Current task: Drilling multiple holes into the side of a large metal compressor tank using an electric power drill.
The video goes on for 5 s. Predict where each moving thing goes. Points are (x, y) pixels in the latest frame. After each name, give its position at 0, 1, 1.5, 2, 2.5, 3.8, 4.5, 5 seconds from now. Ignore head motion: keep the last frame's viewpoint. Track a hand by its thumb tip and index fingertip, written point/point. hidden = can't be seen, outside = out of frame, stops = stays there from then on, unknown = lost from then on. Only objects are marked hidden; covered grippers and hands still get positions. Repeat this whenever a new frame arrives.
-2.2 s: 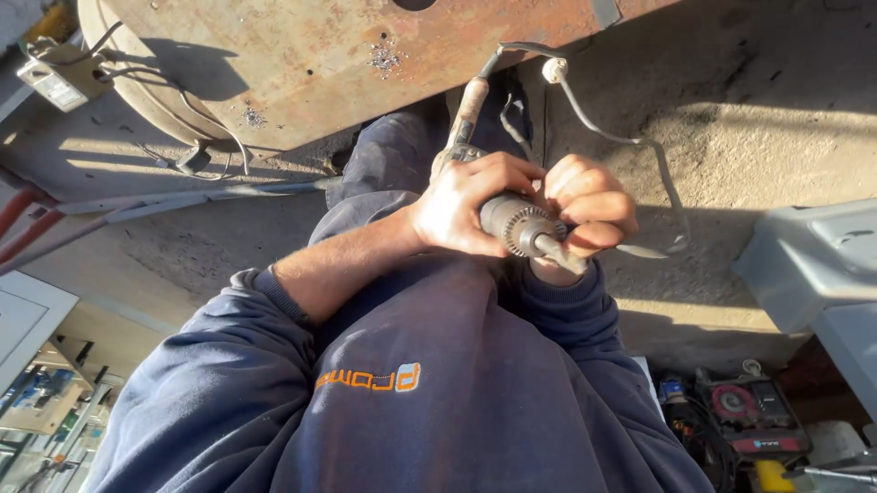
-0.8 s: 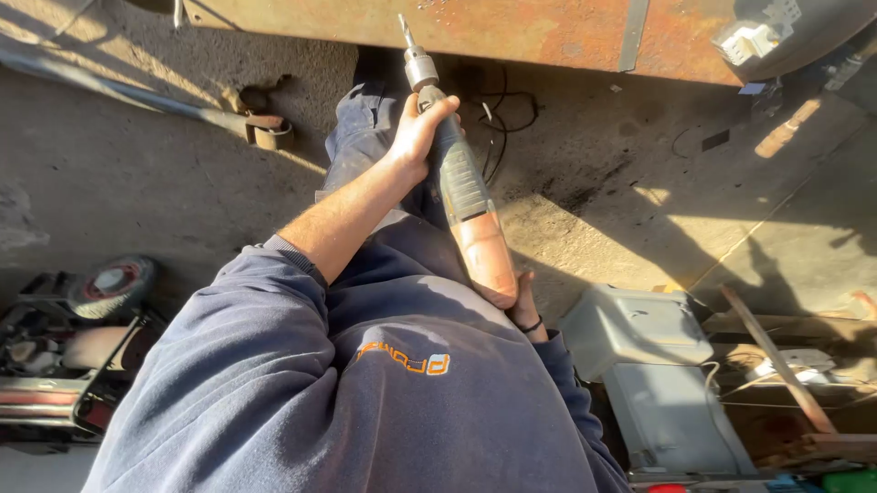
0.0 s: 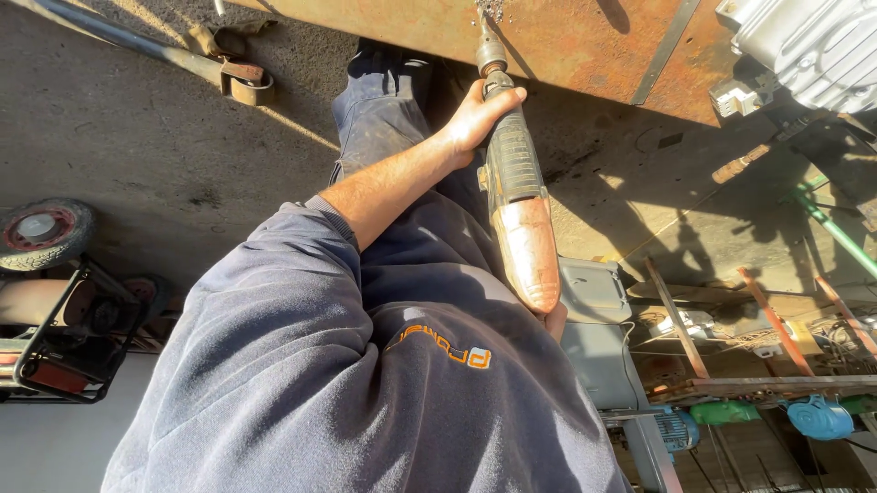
orange and grey corded power drill: (518, 192) (534, 165) (534, 145) (499, 161) (563, 160) (578, 130) (575, 127) (590, 110)
left hand: (519, 92)/(504, 87) (520, 62)/(523, 81) (606, 307)/(593, 262) (541, 228)/(552, 203) (563, 148)/(589, 130) (588, 129)/(561, 73) (582, 131)/(562, 81) (567, 113)/(537, 45)
right hand: (524, 300)/(524, 291) (558, 288)/(554, 268) (585, 241)/(590, 236) (502, 276)/(566, 241) (632, 277)/(672, 181) (671, 247)/(721, 156) (693, 249)/(726, 151) (754, 226)/(765, 65)

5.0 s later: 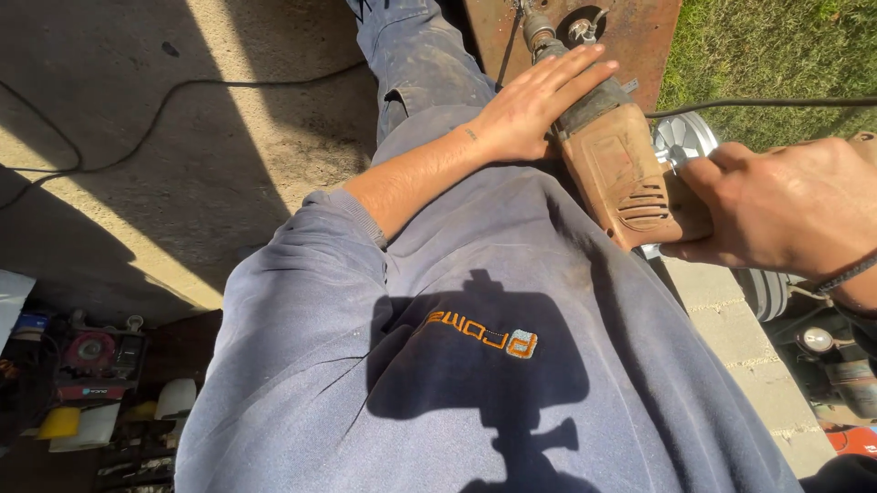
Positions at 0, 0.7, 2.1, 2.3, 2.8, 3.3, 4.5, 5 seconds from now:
orange and grey corded power drill: (603, 137) (602, 155) (576, 179) (583, 174) (586, 166) (584, 166) (601, 168) (604, 164)
left hand: (550, 126)/(613, 64) (518, 64)/(538, 52) (607, 160)/(588, 148) (614, 157)/(596, 144) (615, 141)/(592, 132) (620, 137)/(595, 129) (625, 189)/(618, 163) (632, 176)/(617, 152)
right hand: (674, 260)/(718, 177) (665, 263)/(694, 205) (583, 266)/(578, 274) (592, 264)/(589, 264) (600, 249)/(595, 268) (593, 254)/(587, 269) (607, 250)/(612, 269) (616, 236)/(616, 260)

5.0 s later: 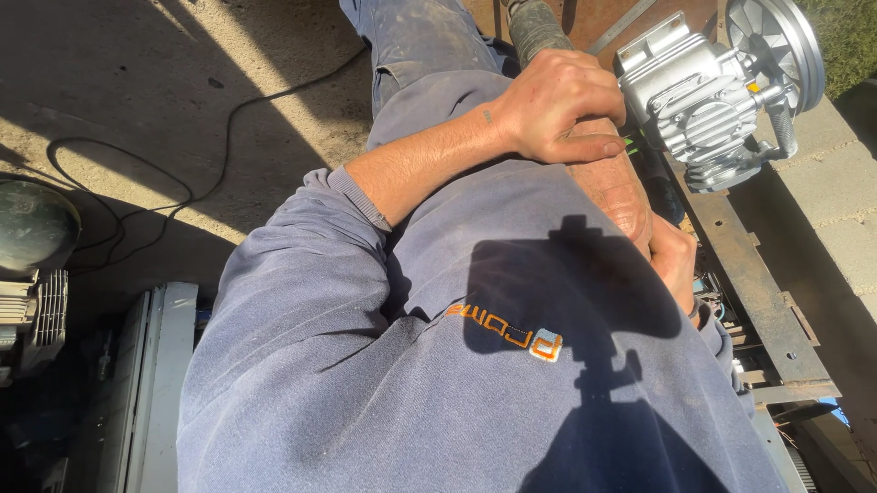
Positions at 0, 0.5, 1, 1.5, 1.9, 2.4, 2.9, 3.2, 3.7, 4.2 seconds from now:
orange and grey corded power drill: (589, 142) (587, 140) (585, 137) (586, 136) (583, 134) (588, 127) (584, 96) (570, 108) (585, 94) (574, 101)
left hand: (619, 154)/(605, 124) (617, 152)/(604, 121) (616, 143)/(599, 116) (615, 138)/(597, 111) (610, 132)/(595, 111) (612, 120)/(603, 104) (646, 268)/(684, 214) (642, 244)/(657, 211) (655, 214)/(669, 197) (658, 211)/(672, 193)
right hand: (611, 224)/(626, 242) (608, 221)/(621, 239) (608, 216)/(615, 241) (607, 214)/(621, 240) (602, 212)/(616, 232) (606, 214)/(628, 228) (617, 229)/(621, 219) (577, 254)/(599, 220) (589, 253)/(620, 215) (576, 253)/(598, 218)

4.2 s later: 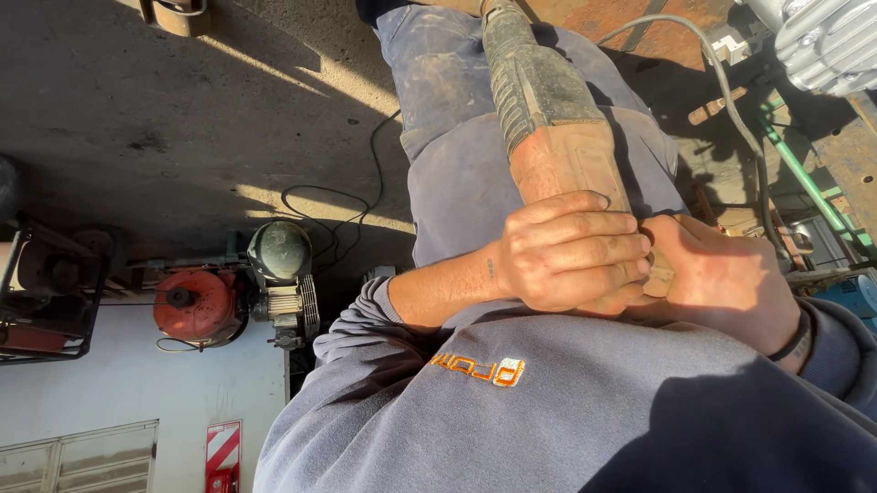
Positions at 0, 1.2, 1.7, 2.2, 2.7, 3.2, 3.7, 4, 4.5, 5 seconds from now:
orange and grey corded power drill: (559, 142) (565, 128) (556, 130) stops
left hand: (641, 272)/(643, 259) (641, 277)/(640, 258) (624, 267)/(625, 248) (627, 270)/(626, 248) (624, 271)/(625, 249) (619, 268)/(621, 253) stops
right hand: (612, 286)/(643, 240) (629, 294)/(654, 221) (601, 282)/(651, 237) (602, 292)/(644, 235) (611, 285)/(652, 234) (607, 297)/(658, 240) (609, 296)/(662, 237) (608, 295)/(651, 231) (607, 290)/(653, 231) (604, 302)/(655, 221)

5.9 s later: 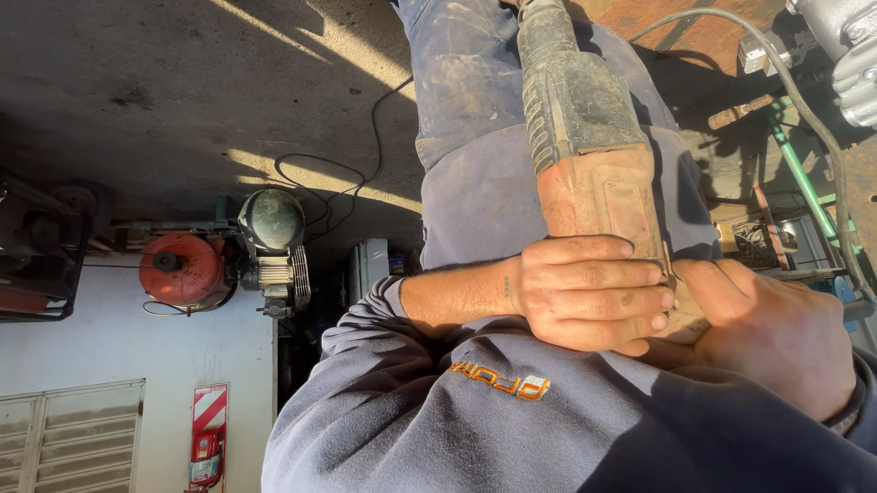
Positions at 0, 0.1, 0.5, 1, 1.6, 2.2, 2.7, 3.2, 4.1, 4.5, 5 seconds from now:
orange and grey corded power drill: (592, 163) (591, 163) (589, 165) (591, 164) (594, 161) (596, 158) (597, 148) (592, 158) (599, 155) (602, 152) (610, 162)
left hand: (645, 335)/(656, 320) (645, 333)/(657, 318) (644, 332)/(655, 317) (640, 330)/(654, 316) (654, 327)/(665, 317) (660, 329)/(668, 316) (646, 327)/(655, 312) (644, 324)/(653, 308) (656, 320)/(666, 309) (659, 313)/(670, 307) (636, 264)/(659, 235)
right hand: (624, 340)/(695, 288) (622, 345)/(691, 290) (627, 347)/(688, 283) (630, 346)/(687, 273) (643, 349)/(694, 274) (641, 339)/(700, 286) (647, 335)/(710, 258) (640, 330)/(690, 257) (648, 328)/(708, 257) (655, 320)/(709, 255) (672, 310)/(741, 266)

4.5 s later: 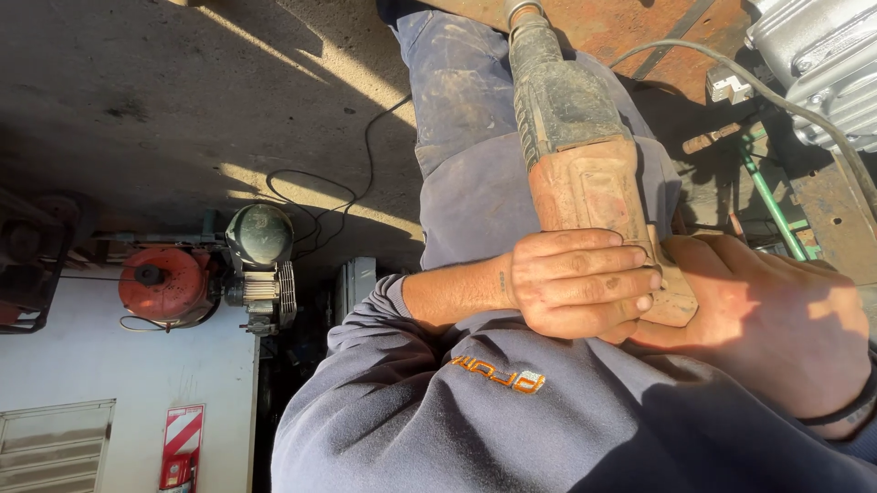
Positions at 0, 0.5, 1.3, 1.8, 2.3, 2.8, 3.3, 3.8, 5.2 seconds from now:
orange and grey corded power drill: (581, 157) (589, 167) (575, 154) (587, 169) (617, 172) (601, 188) (625, 188) (630, 160) (624, 209)
left hand: (633, 303)/(642, 295) (613, 262)/(633, 234) (640, 311)/(644, 262) (644, 286)/(638, 288) (635, 241)/(648, 183) (640, 190)/(639, 201) (651, 199)/(669, 182) (530, 102)/(596, 28) (585, 294)/(670, 205)
right hand: (631, 313)/(677, 251) (646, 305)/(706, 263) (662, 290)/(679, 245) (637, 303)/(683, 256) (728, 241)/(762, 225) (682, 293)/(738, 247) (737, 275)/(733, 218) (654, 289)/(681, 241) (647, 300)/(669, 266)

